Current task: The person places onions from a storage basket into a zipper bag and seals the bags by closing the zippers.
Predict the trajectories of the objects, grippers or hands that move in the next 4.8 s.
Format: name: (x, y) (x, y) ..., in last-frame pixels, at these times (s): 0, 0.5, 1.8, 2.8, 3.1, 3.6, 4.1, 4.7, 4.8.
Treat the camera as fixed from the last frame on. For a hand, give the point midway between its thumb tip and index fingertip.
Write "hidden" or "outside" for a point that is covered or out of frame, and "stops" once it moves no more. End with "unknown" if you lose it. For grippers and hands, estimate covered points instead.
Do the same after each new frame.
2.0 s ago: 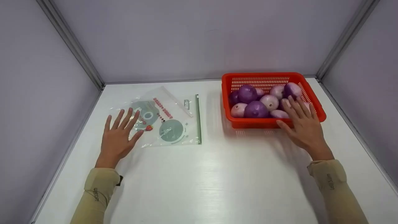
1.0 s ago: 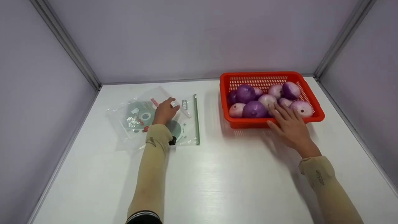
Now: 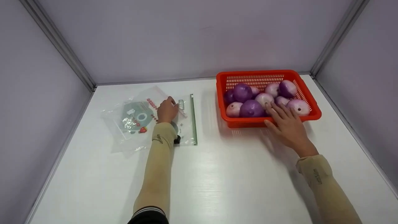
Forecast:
clear zipper bag with red print: (147, 117) (146, 117) (147, 117) (162, 103) (171, 102) (174, 102) (174, 103) (180, 105) (180, 105)
left hand: (178, 104) (178, 105) (177, 105) (182, 97) (186, 98) (189, 101) (189, 102) (193, 106) (193, 106)
right hand: (265, 113) (266, 113) (266, 113) (265, 113) (265, 113) (265, 113) (259, 99) (204, 97) (198, 97)

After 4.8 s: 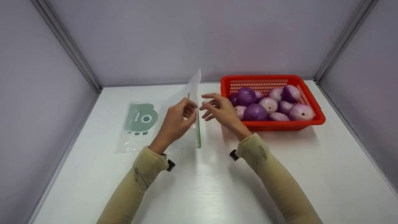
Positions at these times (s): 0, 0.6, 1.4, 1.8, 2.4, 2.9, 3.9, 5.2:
clear zipper bag with red print: (185, 107) (188, 108) (191, 109) (191, 111) (187, 110) (186, 112) (187, 113) (177, 114)
left hand: (197, 109) (198, 110) (193, 108) (184, 105) (172, 102) (165, 104) (170, 103) (171, 103)
right hand: (203, 99) (198, 99) (200, 104) (205, 107) (206, 112) (208, 112) (209, 113) (261, 96)

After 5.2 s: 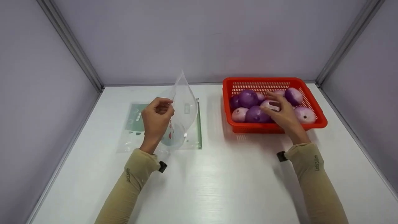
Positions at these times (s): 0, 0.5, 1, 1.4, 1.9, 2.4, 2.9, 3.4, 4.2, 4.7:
clear zipper bag with red print: (179, 114) (179, 114) (179, 114) (180, 114) (179, 114) (180, 115) (182, 115) (185, 115) (189, 117) (189, 118)
large purple onion: (257, 115) (257, 115) (256, 115) (256, 114) (258, 112) (255, 107) (235, 105) (206, 102) (201, 107) (182, 124)
left hand: (173, 104) (174, 104) (174, 104) (174, 104) (174, 105) (175, 105) (177, 105) (181, 106) (185, 103) (183, 102)
right hand: (263, 99) (258, 107) (254, 110) (254, 111) (256, 105) (255, 100) (235, 99) (208, 97) (200, 102) (207, 102)

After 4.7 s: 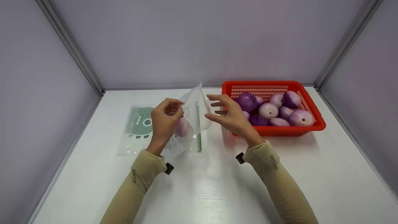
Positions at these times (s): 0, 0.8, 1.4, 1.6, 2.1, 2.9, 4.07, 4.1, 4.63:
round purple and white onion: (247, 102) (247, 102) (246, 102) (246, 102) (246, 103) (243, 98) (206, 109) (206, 110) (207, 114)
right hand: (207, 105) (247, 87) (245, 94) (244, 97) (244, 100) (240, 94) (204, 108) (204, 109) (205, 113)

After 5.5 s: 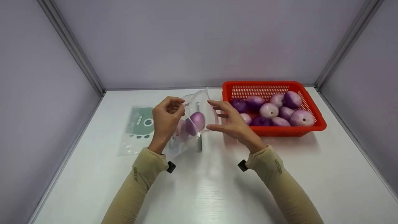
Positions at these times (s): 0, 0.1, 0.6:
right hand: (207, 114) (209, 112) (229, 100)

